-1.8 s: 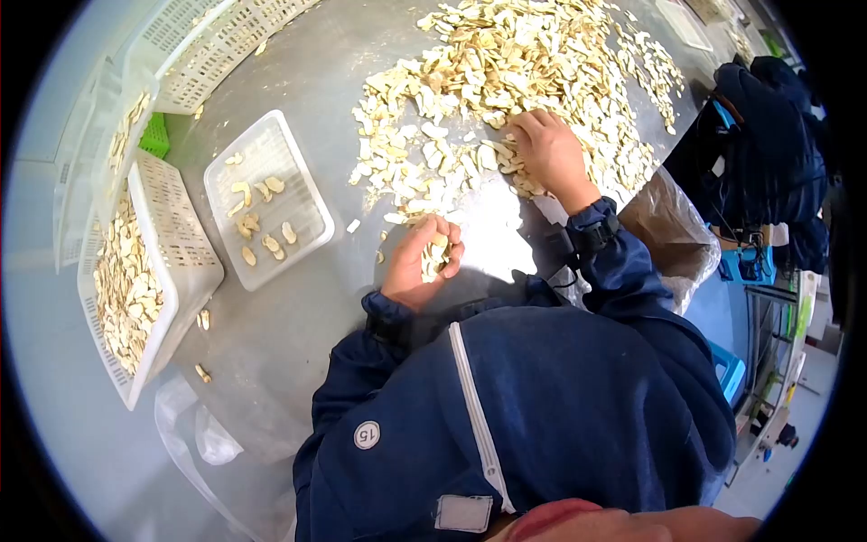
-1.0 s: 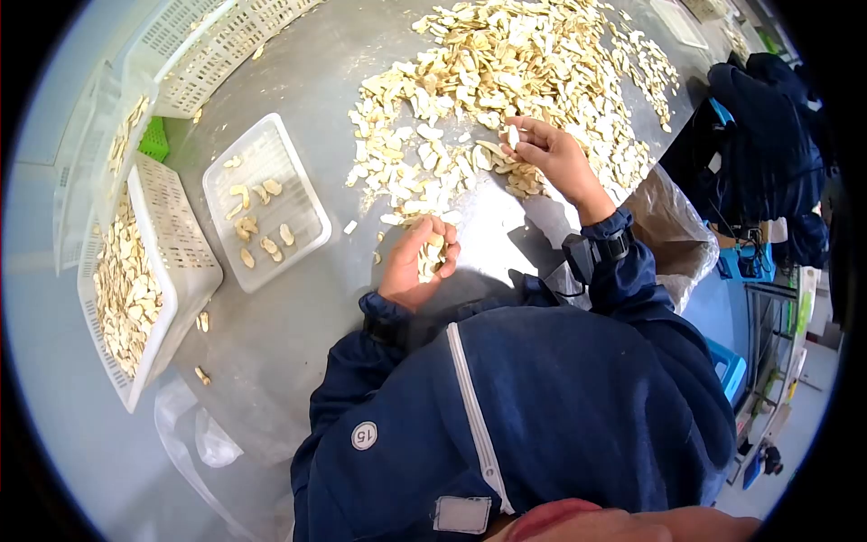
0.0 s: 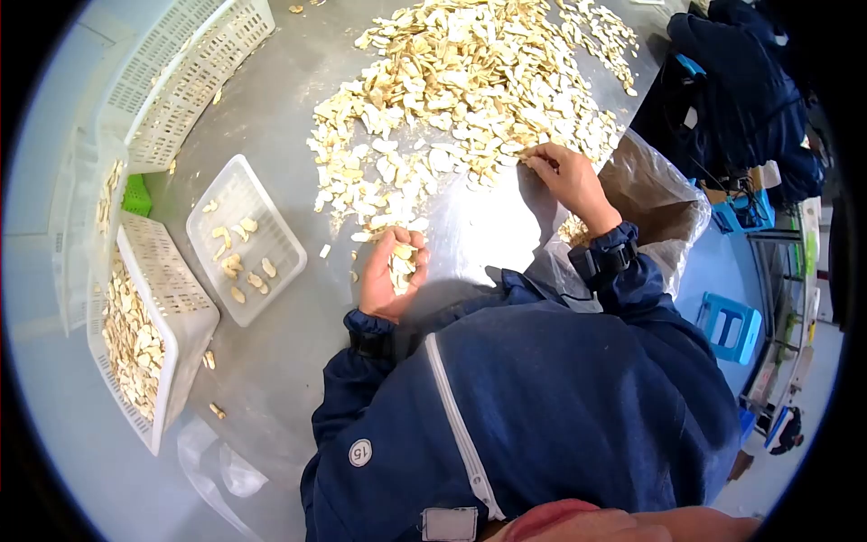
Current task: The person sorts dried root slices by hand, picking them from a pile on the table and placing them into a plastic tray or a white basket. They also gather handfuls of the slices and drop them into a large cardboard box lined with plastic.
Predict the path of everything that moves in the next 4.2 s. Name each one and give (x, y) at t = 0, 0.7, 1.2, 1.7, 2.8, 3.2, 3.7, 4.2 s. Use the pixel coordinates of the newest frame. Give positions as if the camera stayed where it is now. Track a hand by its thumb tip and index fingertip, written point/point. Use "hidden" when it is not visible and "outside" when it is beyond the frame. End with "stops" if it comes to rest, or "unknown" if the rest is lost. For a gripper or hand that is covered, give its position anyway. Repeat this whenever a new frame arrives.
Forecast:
right hand: (534, 162)/(532, 154) (473, 133)/(462, 124) (471, 137)/(462, 127) (478, 132)/(469, 123) (303, 198)/(281, 175) (464, 195)/(445, 179) (504, 248)/(495, 234) (503, 254)/(499, 243)

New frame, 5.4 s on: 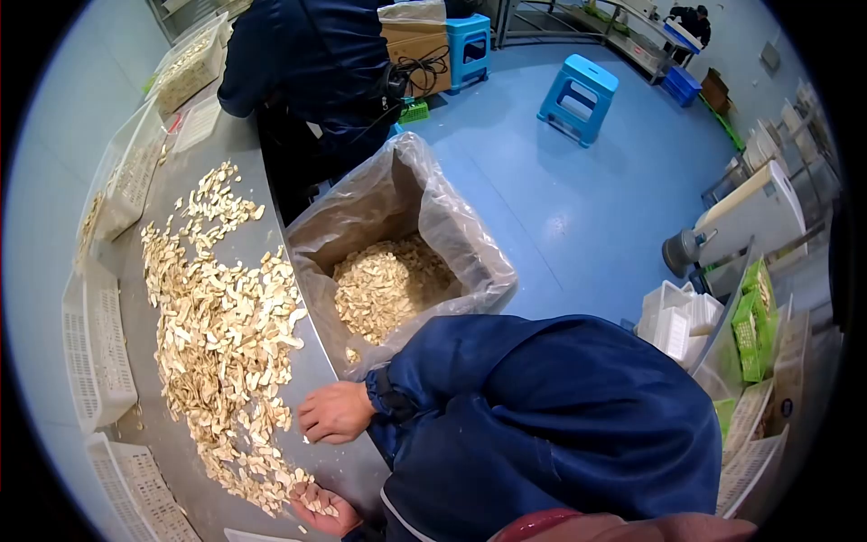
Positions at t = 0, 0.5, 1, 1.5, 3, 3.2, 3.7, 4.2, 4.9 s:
handful of dried root slices: (320, 505) (320, 505) (319, 505) (320, 504) (313, 463) (314, 463) (321, 458) stops
left hand: (287, 499)/(294, 494) (289, 499)/(293, 494) (289, 499)/(294, 494) (292, 497)/(294, 490) (287, 451)/(299, 450) stops
right hand: (327, 442)/(320, 440) (327, 442)/(321, 440) (327, 442)/(320, 439) (330, 440)/(319, 439) (268, 312)/(262, 306) (265, 336)/(263, 329) (246, 431)/(244, 424) (275, 421)/(255, 428) (241, 396)/(227, 394)

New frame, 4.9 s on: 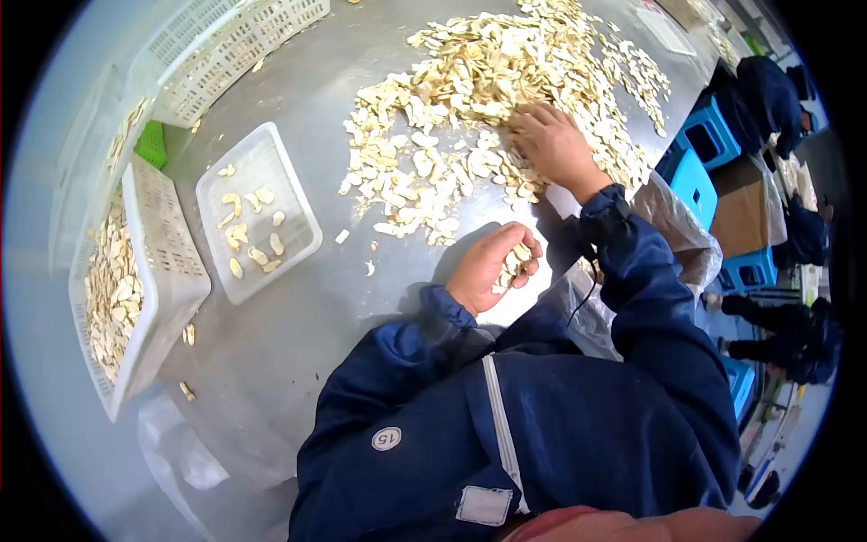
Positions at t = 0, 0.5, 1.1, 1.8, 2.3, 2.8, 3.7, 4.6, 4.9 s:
handful of dried root slices: (512, 266) (512, 265) (514, 263) (513, 264) (514, 264) (514, 270) (515, 265) (505, 249) (509, 255)
thin dried root slice: hidden hidden hidden hidden (528, 140) (438, 141) hidden hidden hidden
long pale root slice: hidden hidden hidden hidden hidden hidden (491, 131) (525, 207) (527, 224)
left hand: (518, 228)/(528, 243) (517, 226)/(528, 240) (520, 225)/(531, 239) (521, 226)/(530, 242) (520, 227)/(531, 244) (524, 232)/(536, 238) (521, 229)/(531, 244) (491, 207)/(520, 215) (505, 218)/(526, 220)
right hand: (522, 139)/(515, 119) (484, 132)/(478, 120) (430, 90)/(413, 81) (565, 143)/(563, 120) (529, 146)/(534, 137) (445, 134)/(453, 134) (511, 141)/(506, 131) (536, 192)/(518, 183) (550, 169)/(545, 160)

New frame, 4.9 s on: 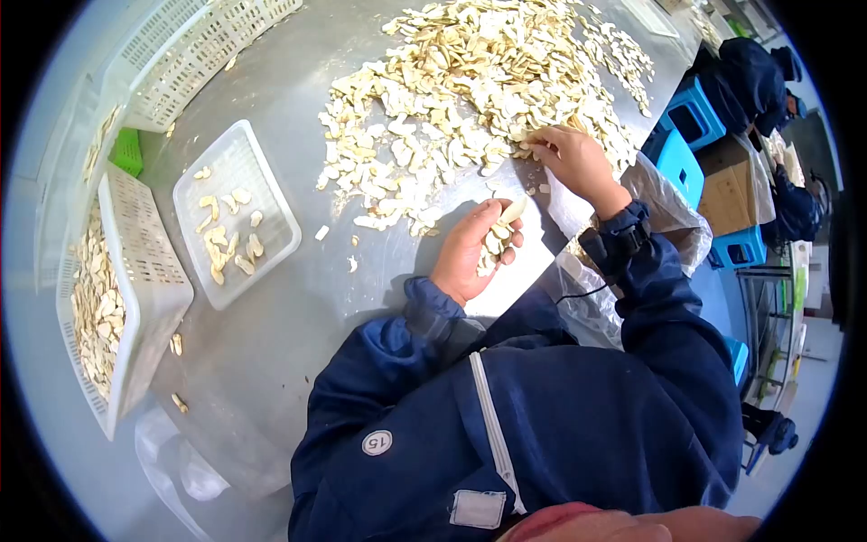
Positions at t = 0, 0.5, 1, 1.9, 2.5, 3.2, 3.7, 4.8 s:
long pale root slice: (513, 210) (511, 205) (494, 200) hidden hidden hidden hidden hidden
left hand: (490, 204)/(511, 206) (499, 206)/(509, 213) (485, 195)/(504, 214) (492, 202)/(510, 217) (495, 203)/(511, 219) (500, 206)/(517, 224) stops
right hand: (534, 152)/(529, 143) (538, 145)/(532, 136) (510, 168)/(501, 166) (504, 111)/(499, 86) (509, 151)/(503, 139) (498, 159)/(498, 145) (485, 150)/(478, 137) (440, 124)/(439, 117)

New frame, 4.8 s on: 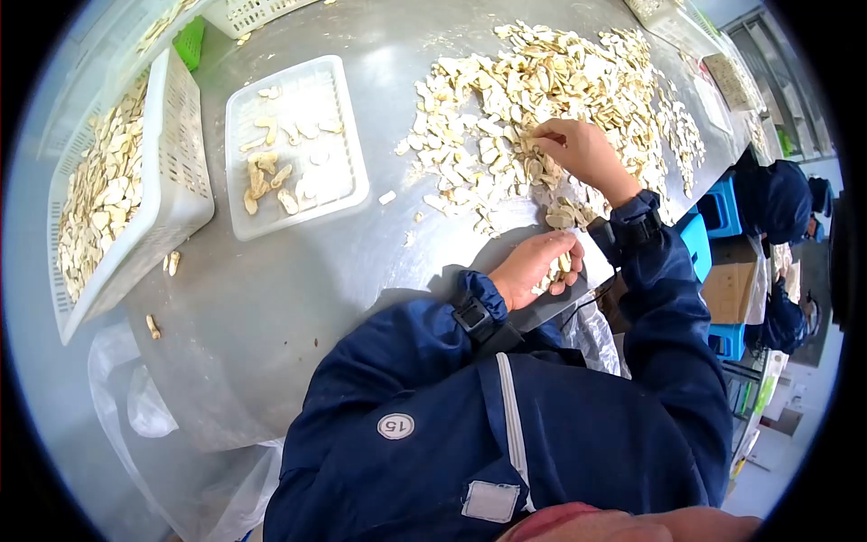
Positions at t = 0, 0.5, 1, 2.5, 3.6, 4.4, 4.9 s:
narrow dried root slice: (530, 140) (371, 147) (371, 147) hidden hidden hidden hidden
left hand: (570, 236)/(577, 255) (569, 234)/(577, 254) (570, 235)/(576, 255) (560, 236)/(562, 249) stops
right hand: (536, 140)/(535, 133) (514, 121)/(511, 95) (485, 134)/(470, 120) (594, 256)/(608, 228) (597, 258)/(608, 230) (600, 260)/(609, 236) (600, 259)/(608, 238)

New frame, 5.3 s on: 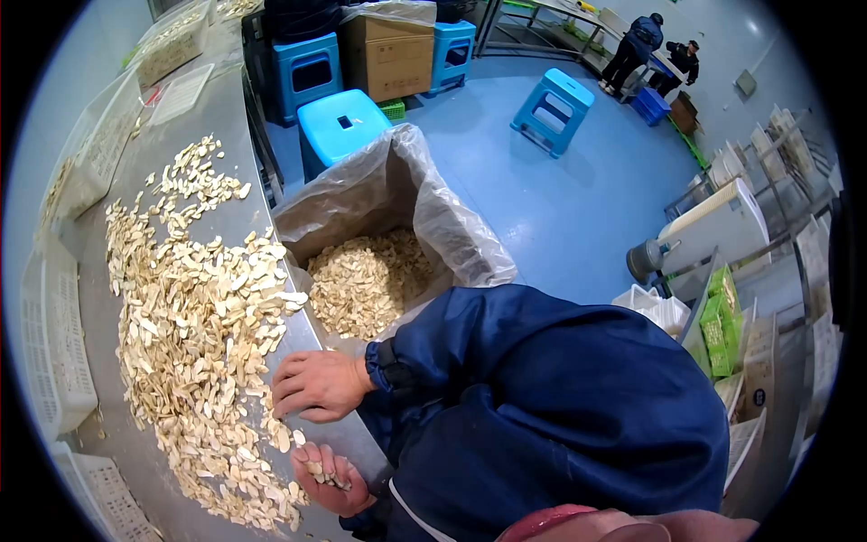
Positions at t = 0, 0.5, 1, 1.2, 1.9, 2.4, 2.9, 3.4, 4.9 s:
right hand: (306, 414)/(282, 413) (307, 413)/(281, 413) (320, 436)/(298, 439) (294, 368)/(274, 366) (276, 245)/(262, 236) (269, 291)/(250, 276) (261, 362)/(249, 354) (285, 433)/(268, 435) (257, 347)/(246, 351)

